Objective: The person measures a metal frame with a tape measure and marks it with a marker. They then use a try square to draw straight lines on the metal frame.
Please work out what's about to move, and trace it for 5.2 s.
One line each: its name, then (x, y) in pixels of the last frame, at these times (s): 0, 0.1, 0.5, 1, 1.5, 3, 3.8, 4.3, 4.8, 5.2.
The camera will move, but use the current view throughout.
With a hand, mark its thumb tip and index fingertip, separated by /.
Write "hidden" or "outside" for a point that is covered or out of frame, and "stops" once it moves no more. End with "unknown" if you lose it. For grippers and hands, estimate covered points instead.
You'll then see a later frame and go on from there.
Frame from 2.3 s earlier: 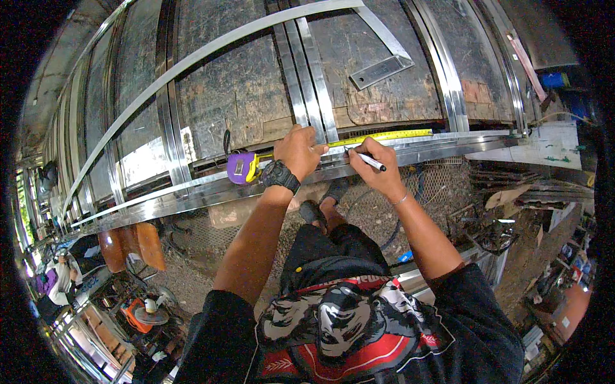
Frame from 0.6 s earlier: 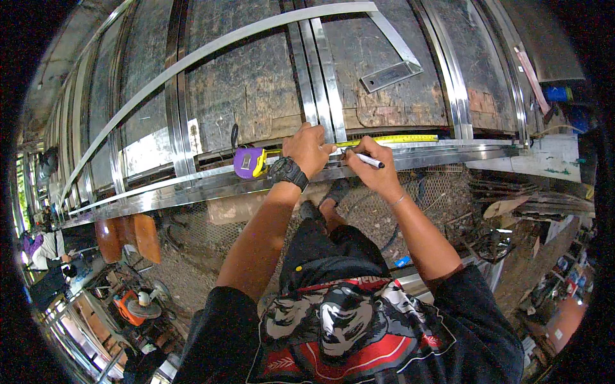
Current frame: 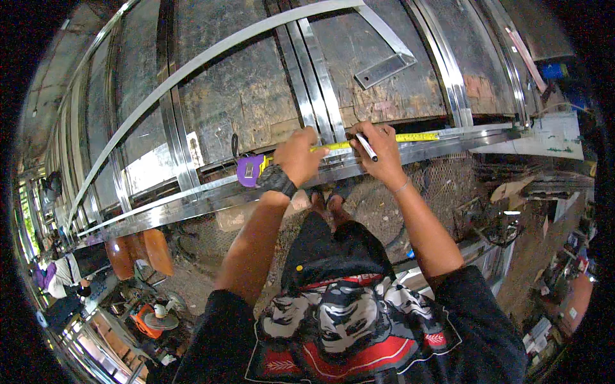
purple and yellow tape measure: (253, 171) (251, 166) (246, 162) (244, 163) (242, 162) (247, 162) stops
white marker with black ends: (366, 147) (367, 146) (366, 146) (406, 143) (392, 140) (385, 142) (370, 168) (353, 167) (353, 166) (360, 168)
left hand: (325, 152)/(312, 147) (312, 152)/(301, 146) (304, 155)/(297, 153) (303, 152)/(295, 151) (300, 153)/(290, 153) (303, 158)/(297, 155) stops
right hand: (354, 143)/(355, 133) (357, 144)/(356, 132) (357, 142)/(356, 130) (397, 126)/(401, 117) (384, 128)/(390, 119) (381, 133)/(382, 123) (351, 161)/(356, 156) (339, 160)/(350, 165) stops

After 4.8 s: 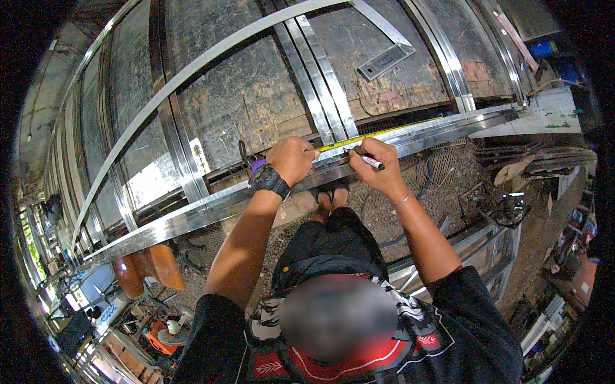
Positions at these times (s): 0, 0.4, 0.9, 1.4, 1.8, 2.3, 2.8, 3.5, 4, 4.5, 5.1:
purple and yellow tape measure: (258, 164) (258, 166) (259, 166) (260, 165) (260, 165) (261, 164) (260, 162) (234, 195) (218, 194) (218, 184) (209, 197)
white marker with black ends: (367, 159) (374, 161) (374, 162) (357, 161) (357, 160) (396, 150) (382, 136) (409, 120) (304, 179) (280, 165) (403, 171)
left hand: (316, 155)/(308, 155) (317, 155)/(310, 154) (317, 155)/(309, 154) (316, 153)/(310, 155) (317, 155)/(311, 155) (316, 154)/(309, 153) (314, 155)/(307, 146) (243, 177)/(239, 181) (226, 182)/(224, 182) (221, 181)/(220, 180) (213, 181)/(210, 186)
right hand: (353, 154)/(366, 158) (357, 154)/(368, 159) (357, 154)/(368, 160) (343, 156)/(353, 159) (343, 156)/(353, 159) (382, 141)/(384, 129) (371, 134)/(371, 124) (391, 107)/(395, 90) (295, 177)/(293, 157) (286, 180)/(268, 150) (402, 157)/(413, 145)

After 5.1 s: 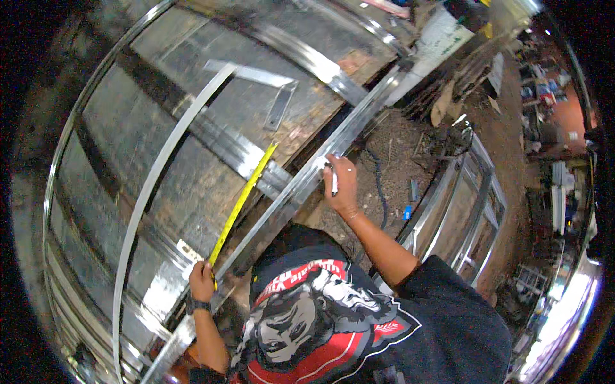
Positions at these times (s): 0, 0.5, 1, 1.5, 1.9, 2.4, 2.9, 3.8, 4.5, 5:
purple and yellow tape measure: (211, 278) (214, 274) (237, 282) (240, 280) (243, 279) (245, 277) (231, 294) (215, 273) stops
white marker with black ends: (333, 180) (385, 117) (393, 90) (387, 100) (373, 117) (351, 143) (318, 180) (298, 178) (299, 173) (302, 207)
left hand: (208, 265)/(208, 270) (205, 258)/(208, 265) (221, 266)/(223, 270) (222, 266)/(227, 271) (224, 266)/(228, 268) (227, 263)/(231, 264) (216, 281)/(219, 282) (212, 268)/(211, 267) stops
right hand: (327, 171)/(330, 157) (381, 111)/(386, 100) (388, 85)/(389, 77) (382, 93)/(381, 85) (367, 111)/(365, 102) (345, 139)/(341, 130) (312, 179)/(306, 169) (293, 180)/(287, 168) (295, 176)/(288, 163) (291, 205)/(284, 193)

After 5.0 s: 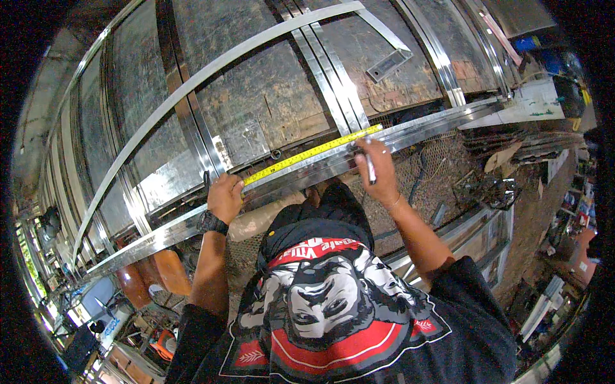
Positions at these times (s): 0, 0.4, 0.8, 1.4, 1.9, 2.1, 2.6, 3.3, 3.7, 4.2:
white marker with black ends: (370, 166) (346, 175) (350, 176) (343, 168) (347, 172) (354, 174) (362, 165) (344, 169) stops
right hand: (359, 158)/(360, 143) (337, 173)/(334, 158) (336, 171)/(334, 159) (332, 165)/(335, 161) (337, 166)/(338, 161) (342, 165)/(345, 162) (351, 158)/(354, 154) (335, 165)/(338, 161) stops

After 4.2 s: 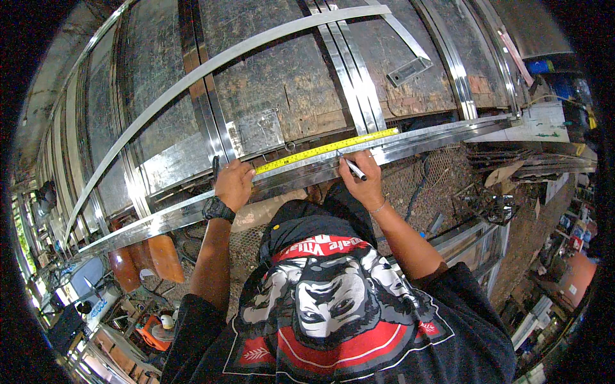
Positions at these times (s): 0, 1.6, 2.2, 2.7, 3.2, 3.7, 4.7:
purple and yellow tape measure: (254, 174) (243, 185) (240, 182) (245, 181) (254, 171) stops
white marker with black ends: (354, 168) (422, 171) (421, 166) (418, 159) (381, 161) (367, 178) (352, 176)
right hand: (343, 163)/(348, 160) (417, 162)/(421, 150) (415, 156)/(415, 145) (411, 148)/(413, 136) (375, 150)/(379, 138) (357, 167)/(358, 159) (340, 169)/(346, 171)

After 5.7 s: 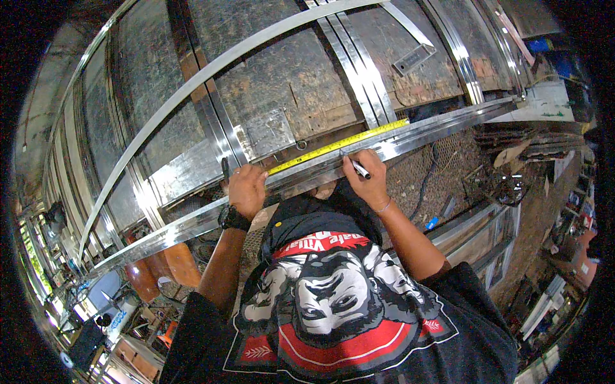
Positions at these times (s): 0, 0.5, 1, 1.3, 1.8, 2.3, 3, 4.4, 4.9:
white marker with black ends: (358, 168) (363, 172) (352, 169) (352, 169) (354, 170) (359, 174) (358, 174) (344, 176) (341, 174)
right hand: (346, 161)/(356, 164) (349, 163)/(357, 167) (339, 164)/(346, 166) (339, 163)/(346, 165) (339, 163)/(347, 165) (344, 168)/(351, 169) (343, 166)/(349, 169) (332, 167)/(338, 170) (331, 165)/(336, 168)

